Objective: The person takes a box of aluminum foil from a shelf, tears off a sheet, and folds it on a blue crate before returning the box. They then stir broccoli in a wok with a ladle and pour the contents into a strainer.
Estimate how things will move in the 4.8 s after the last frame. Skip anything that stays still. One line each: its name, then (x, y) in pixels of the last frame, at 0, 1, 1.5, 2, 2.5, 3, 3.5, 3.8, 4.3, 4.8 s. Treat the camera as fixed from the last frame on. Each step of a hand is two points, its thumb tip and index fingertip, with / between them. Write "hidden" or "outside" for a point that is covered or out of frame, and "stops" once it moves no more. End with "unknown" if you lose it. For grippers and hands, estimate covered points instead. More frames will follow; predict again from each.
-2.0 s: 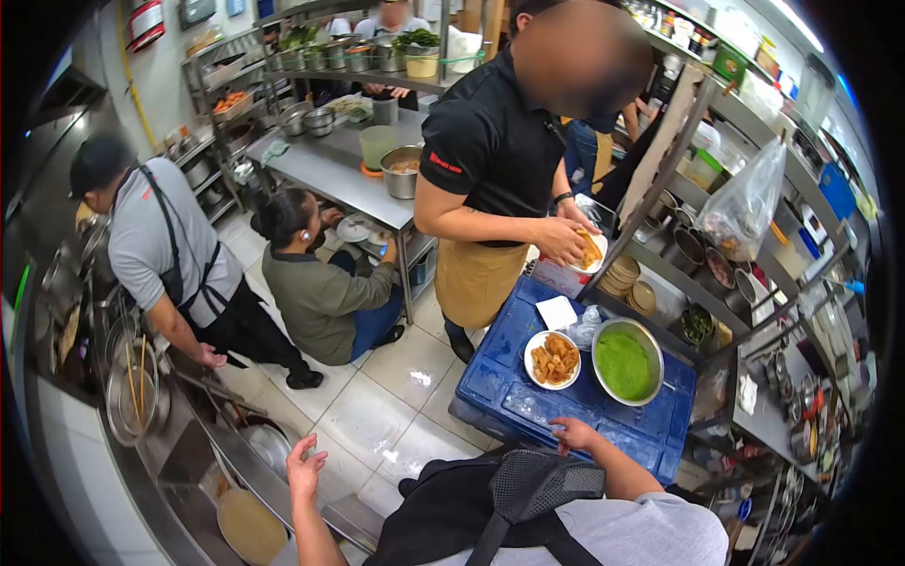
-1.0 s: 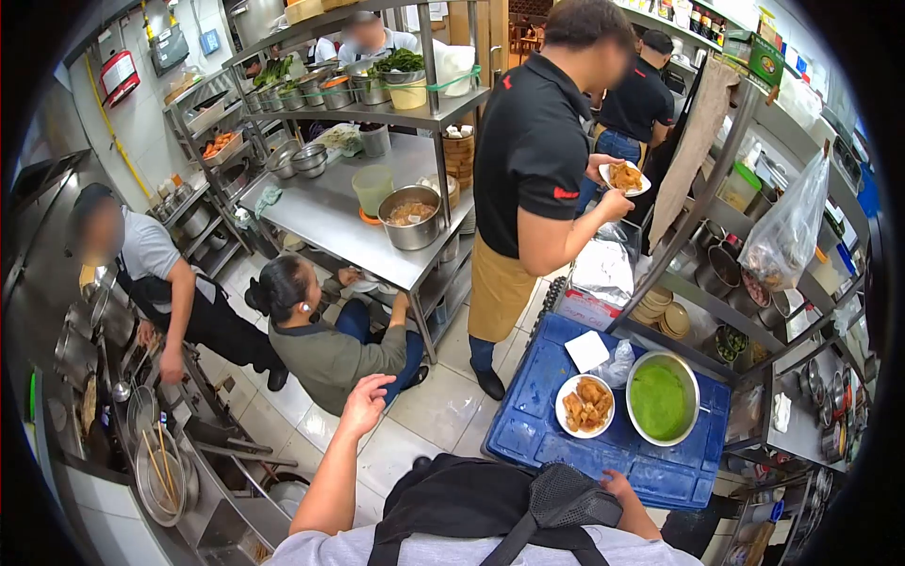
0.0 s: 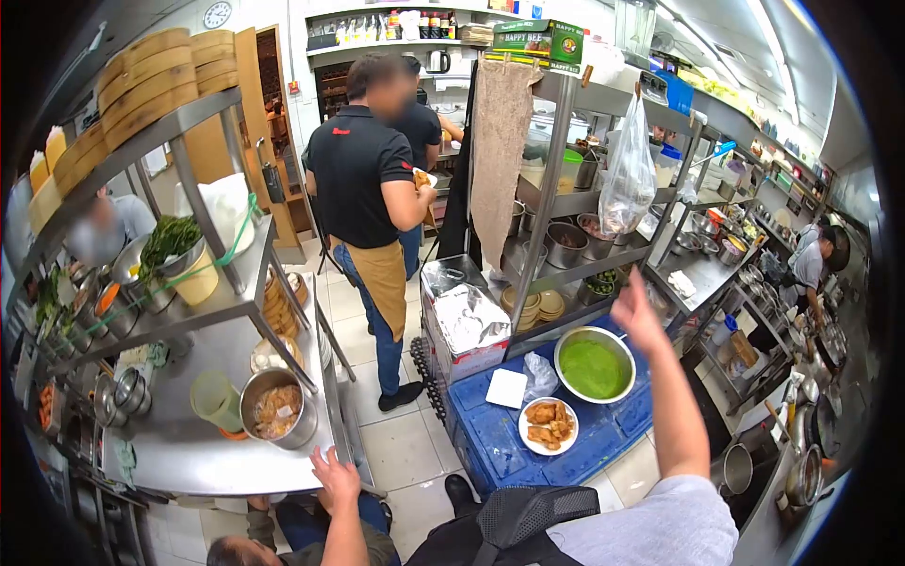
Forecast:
green Happy Bee aluminum foil box: (539, 42) hidden hidden hidden (782, 435) (769, 483) (760, 436) (762, 413) (761, 358) (747, 306)

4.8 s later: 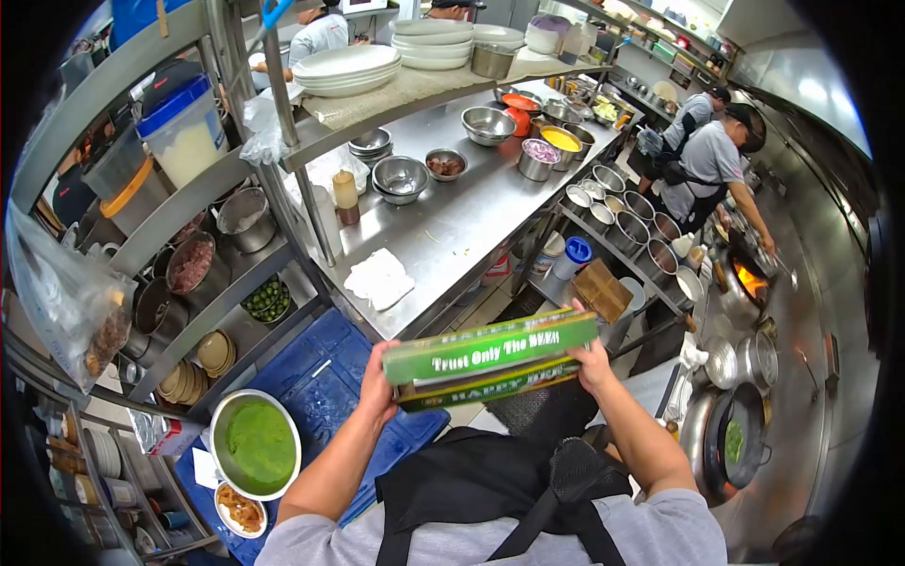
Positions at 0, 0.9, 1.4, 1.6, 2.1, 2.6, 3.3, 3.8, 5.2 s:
green Happy Bee aluminum foil box: (491, 361) (464, 209) stops
sheet of aluminum foil: hidden hidden (456, 213) (460, 205) (480, 127) (546, 187) (631, 289) (581, 306) (482, 339)
left hand: (399, 350)/(400, 339) (428, 230)/(413, 214) (413, 233)/(409, 226) (426, 235)/(420, 223) (399, 102)/(401, 93) unknown
right hand: (565, 351)/(574, 299) (500, 185)/(492, 165) (481, 179)/(476, 176) (484, 171)/(481, 168) (509, 64)/(505, 62) unknown

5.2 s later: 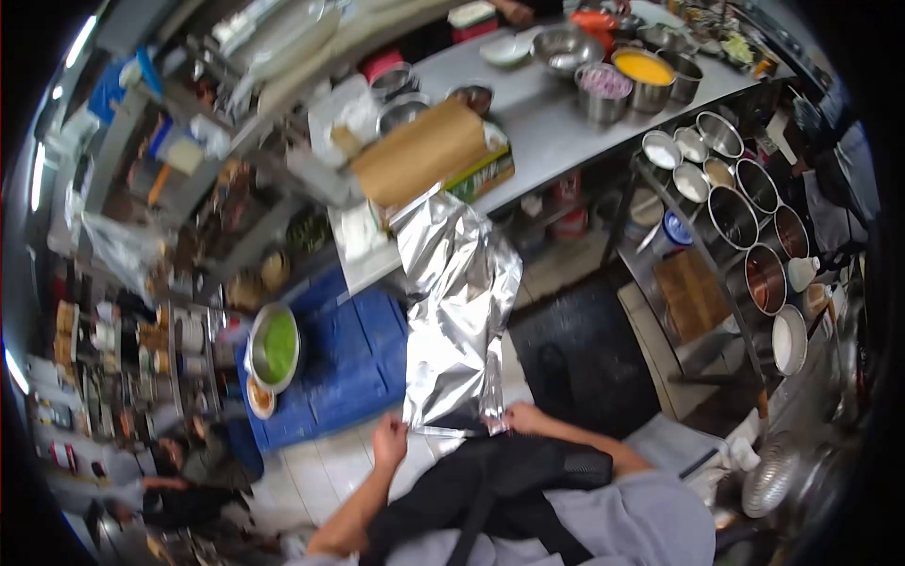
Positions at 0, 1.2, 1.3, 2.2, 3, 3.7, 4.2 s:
sheet of aluminum foil: (455, 314) (230, 458) (215, 452) (268, 409) (270, 235) (390, 222) (88, 253)
left hand: (405, 419)/(399, 419) (165, 424)/(163, 419) (137, 425)/(133, 419) (133, 389)/(132, 382) (147, 356)/(148, 345) (82, 195)/(93, 188) unknown
right hand: (502, 422)/(509, 420) (406, 384)/(361, 342) (420, 365)/(380, 327) (532, 299)/(528, 290) outside outside (636, 3)/(567, 27)

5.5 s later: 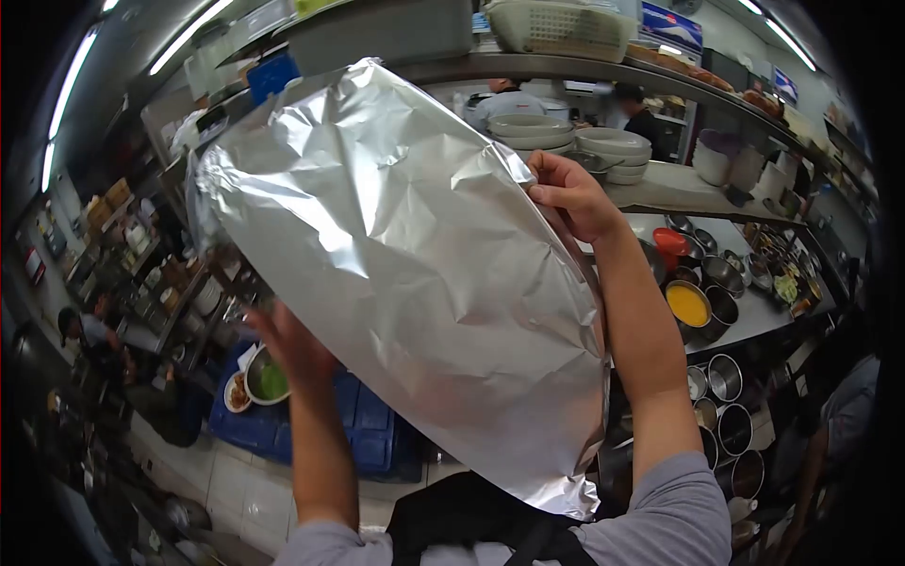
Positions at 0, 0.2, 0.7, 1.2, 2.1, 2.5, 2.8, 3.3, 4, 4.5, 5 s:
sheet of aluminum foil: (417, 276) (444, 261) (416, 213) (297, 240) (246, 340) (250, 308) (257, 303) (269, 323) (285, 299) (302, 298) (301, 294)
left hand: (262, 287)/(288, 250) (360, 317)/(354, 256) (335, 250)/(310, 212) (238, 244)/(238, 243) (202, 261)/(201, 258) (207, 240)/(210, 238) (228, 246)/(229, 237) (257, 262)/(255, 250) (257, 352)/(258, 334) (285, 364)/(286, 360) (268, 340)/(271, 338)
right hand: (534, 193)/(532, 180) (557, 182)/(558, 168) (526, 214)/(518, 185) (384, 227)/(382, 215) (298, 261)/(297, 240) (313, 252)/(297, 263) (333, 291)/(315, 280) (288, 289)/(292, 265) (326, 263)/(332, 256) (332, 267)/(338, 261) (349, 267)/(353, 258)

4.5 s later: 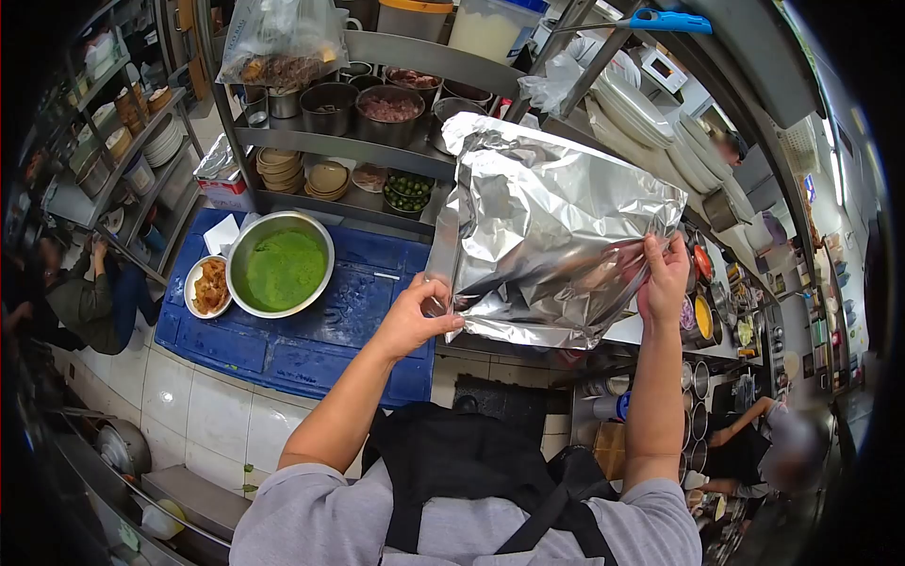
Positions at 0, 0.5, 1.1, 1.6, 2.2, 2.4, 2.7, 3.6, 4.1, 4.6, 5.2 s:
sheet of aluminum foil: (554, 233) (562, 229) (545, 235) (525, 246) (516, 267) (512, 267) (504, 281) (483, 264) (530, 328) (524, 332) (504, 315)
left hand: (462, 319)/(450, 307) (433, 273)/(435, 268) (436, 266)/(433, 264) (431, 194)/(424, 182) (437, 187)/(430, 185) (432, 191)/(425, 189) (423, 196)/(411, 197) (358, 227)/(339, 216) (524, 297)/(518, 290) (458, 300)/(459, 272) (486, 262)/(477, 261)
right hand: (652, 232)/(653, 226) (658, 238)/(660, 228) (636, 242)/(638, 234) (616, 245)/(620, 237) (621, 263)/(638, 229) (607, 274)/(616, 247) (595, 275)/(604, 275) (572, 301)/(575, 300) (573, 297)/(579, 294) (581, 302)/(586, 298) (553, 320)/(557, 316)

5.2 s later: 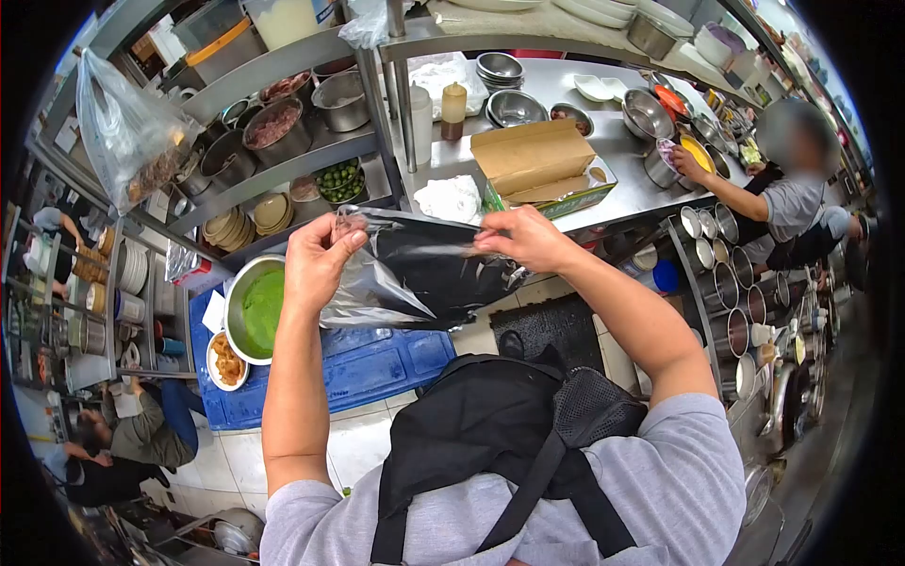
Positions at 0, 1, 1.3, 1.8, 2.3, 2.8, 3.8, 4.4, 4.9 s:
sheet of aluminum foil: (417, 269) (383, 316) (401, 340) (405, 340) stops
left hand: (363, 231)/(356, 234) (426, 362)/(424, 357) (451, 365)/(447, 359) (461, 371)/(450, 354) (425, 363)/(412, 340) (416, 359)/(406, 338) (389, 350)/(384, 341) (407, 316)/(392, 307) (401, 300)/(391, 296)
right hand: (481, 246)/(487, 238) (485, 314)/(474, 309) (512, 327)/(502, 324) (512, 324)/(502, 321) (430, 365)/(408, 343) (431, 367)/(412, 346) (431, 365)/(411, 344) (431, 365)/(420, 349) (431, 365)/(420, 349)

